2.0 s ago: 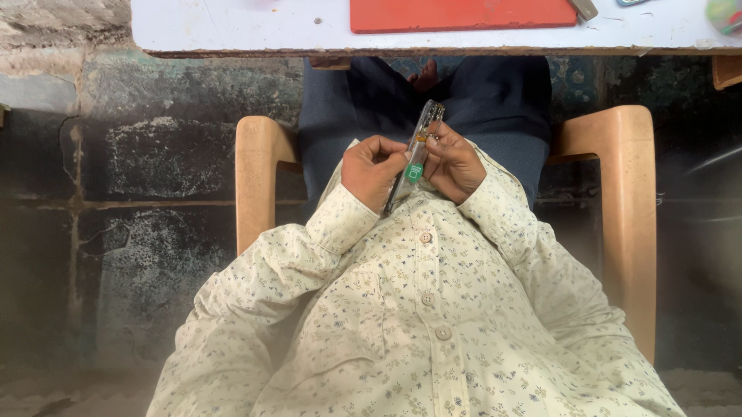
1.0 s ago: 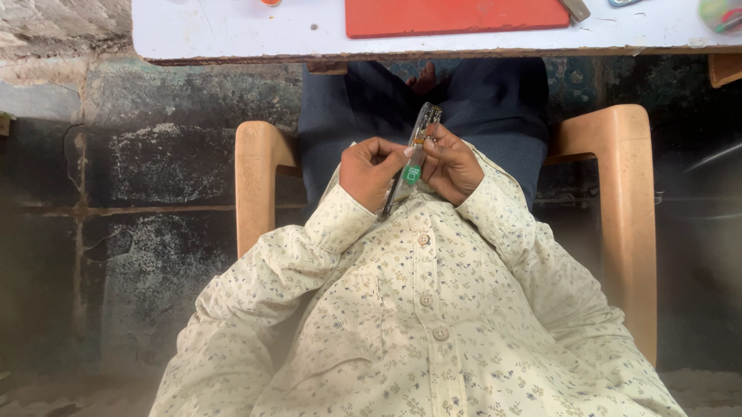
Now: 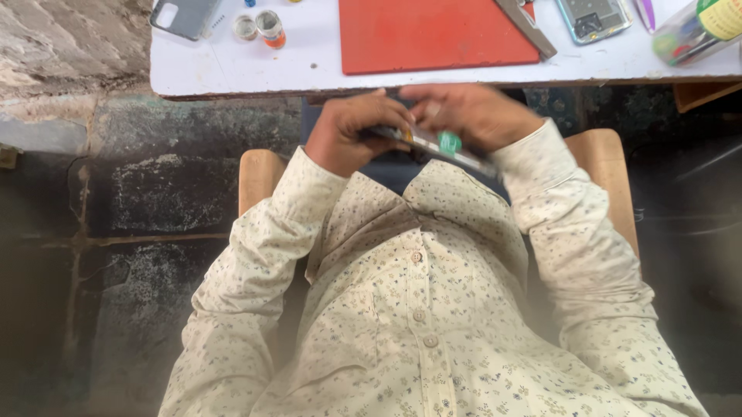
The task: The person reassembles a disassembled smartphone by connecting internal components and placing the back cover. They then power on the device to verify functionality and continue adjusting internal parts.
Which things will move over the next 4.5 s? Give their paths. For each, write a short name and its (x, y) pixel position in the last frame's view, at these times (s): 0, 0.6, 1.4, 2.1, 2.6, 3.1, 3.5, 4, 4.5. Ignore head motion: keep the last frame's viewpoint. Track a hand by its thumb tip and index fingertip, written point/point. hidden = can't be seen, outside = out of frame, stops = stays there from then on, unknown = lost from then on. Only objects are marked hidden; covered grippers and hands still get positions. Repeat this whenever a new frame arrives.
opened smartphone with exposed battery: (432, 148) (417, 9) (423, 9) (422, 12) (411, 20) stops
left hand: (401, 146)/(403, 133) (395, 11)/outside (395, 18)/outside (384, 24)/(399, 8) (382, 36)/(399, 17) (400, 32)/(397, 14) (398, 32)/(387, 22) (393, 30)/(399, 17) (384, 32)/(397, 17)
right hand: (426, 120)/(401, 98) (446, 11)/outside (447, 15)/outside (444, 23)/outside (421, 33)/(411, 15) (431, 32)/(413, 18) (432, 30)/(411, 16) (434, 26)/(412, 9) (424, 21)/(430, 1)

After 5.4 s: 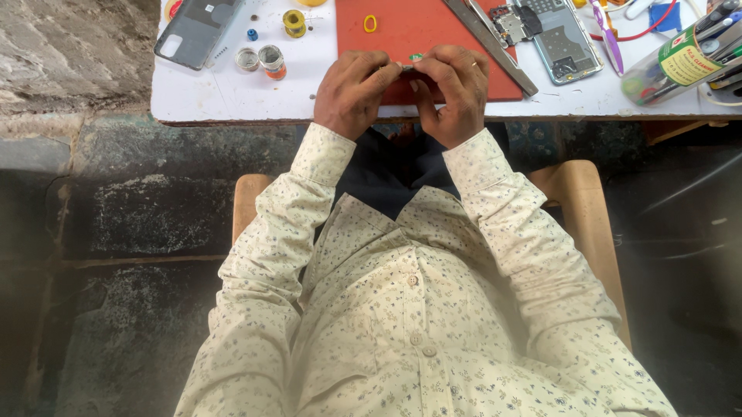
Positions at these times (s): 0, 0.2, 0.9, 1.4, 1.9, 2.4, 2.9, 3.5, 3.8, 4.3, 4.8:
opened smartphone with exposed battery: (403, 68) (404, 67) (401, 66) (404, 75) (405, 57) (406, 57) (410, 48) stops
left hand: (384, 80)/(396, 67) (384, 78)/(397, 64) (388, 75)/(398, 64) (378, 87)/(392, 77) (386, 79)/(390, 54) (392, 81)/(394, 39) (371, 46)/(372, 31) (384, 220)/(384, 217) (393, 211)/(393, 208) (375, 153)/(375, 151) (364, 168)/(358, 161)
right hand: (416, 75)/(419, 66) (420, 71)/(422, 62) (459, 50)/(459, 44) (445, 82)/(438, 58) (446, 74)/(441, 57) (461, 78)/(446, 58) (489, 94)/(482, 80) (456, 144)/(450, 136) (447, 140)/(440, 133) (560, 134)/(582, 110) (572, 225)/(620, 188)

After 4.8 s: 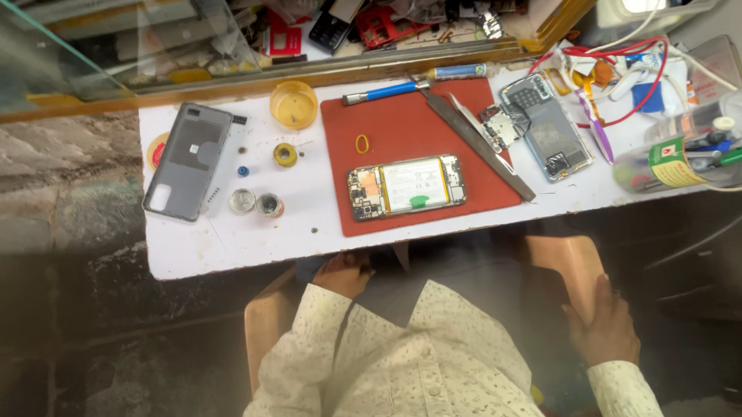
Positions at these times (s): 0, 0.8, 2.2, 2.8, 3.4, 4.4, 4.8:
opened smartphone with exposed battery: (406, 186) (417, 192) (418, 122) (423, 128) (426, 132) (418, 137) (412, 139)
left hand: (371, 273)/(364, 262) (402, 238)/(388, 193) (424, 165)/(426, 151) (428, 164)/(430, 152) (418, 163)/(434, 154) (407, 162)/(430, 154) (413, 159)/(424, 149)
right hand: (566, 312)/(605, 279) (454, 227)/(457, 197) (457, 179)/(441, 161) (468, 166)/(458, 155) (446, 189)/(448, 164) (450, 192)/(455, 161) (437, 209)/(453, 166)

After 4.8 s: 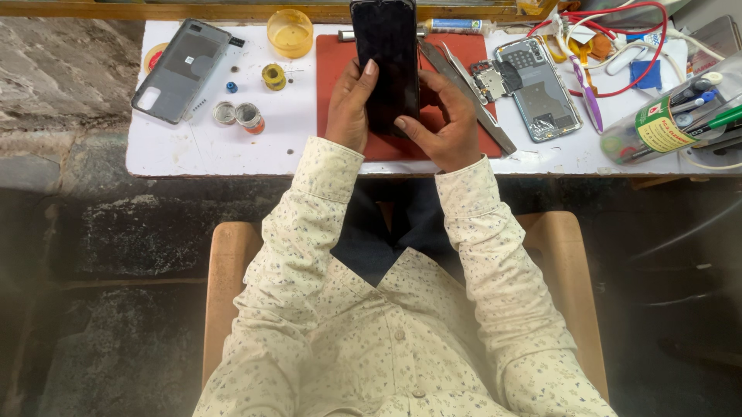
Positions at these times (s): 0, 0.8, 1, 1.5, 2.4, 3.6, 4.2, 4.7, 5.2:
opened smartphone with exposed battery: (388, 67) (400, 79) (400, 84) (389, 102) (389, 109) (348, 95) (369, 92) (384, 114) (382, 116)
small thin metal blade: hidden hidden hidden hidden hidden hidden (503, 130) (496, 110) (452, 116)
left hand: (372, 53)/(388, 54) (379, 66)/(352, 23) (372, 94)/(337, 37) (363, 120)/(350, 97) (376, 110)/(368, 107) (363, 102)/(368, 99) (356, 107)/(360, 90) (373, 128)/(396, 101) (378, 130)/(405, 106)
right hand: (396, 119)/(414, 71) (417, 95)/(422, 80) (418, 98)/(416, 80) (417, 111)/(409, 95) (418, 113)/(413, 101) (359, 131)/(365, 111) (487, 120)/(499, 111) (502, 106)/(507, 111) (453, 122)/(463, 119)

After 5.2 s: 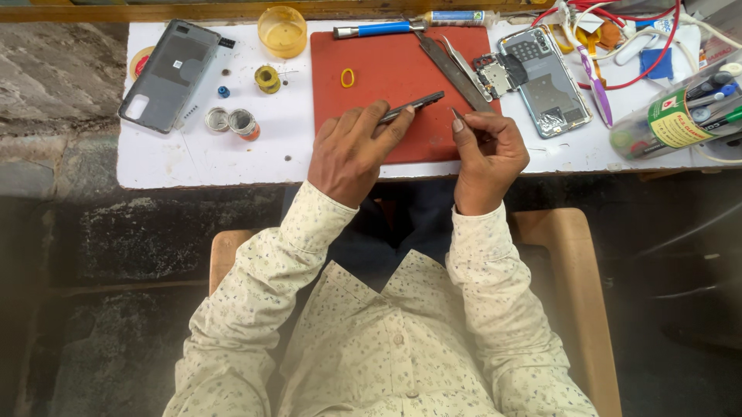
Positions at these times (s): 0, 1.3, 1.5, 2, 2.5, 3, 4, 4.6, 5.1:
small thin metal blade: (457, 115) (425, 111) (426, 111) (418, 112) (407, 118) (407, 118) (401, 120) (402, 119) (395, 121)
left hand: (380, 132)/(407, 107) (389, 137)/(408, 111) (390, 140)/(409, 112) (387, 137)/(404, 115) (388, 138)/(401, 115) (388, 140)/(399, 122) (386, 130)/(385, 114) stops
right hand: (458, 121)/(469, 118) (430, 119)/(433, 113) (427, 121)/(430, 115) (421, 117)/(426, 117) (412, 122)/(417, 121) (410, 120)/(415, 120) (402, 127)/(405, 123) (401, 126)/(405, 122) (396, 126)/(402, 125)

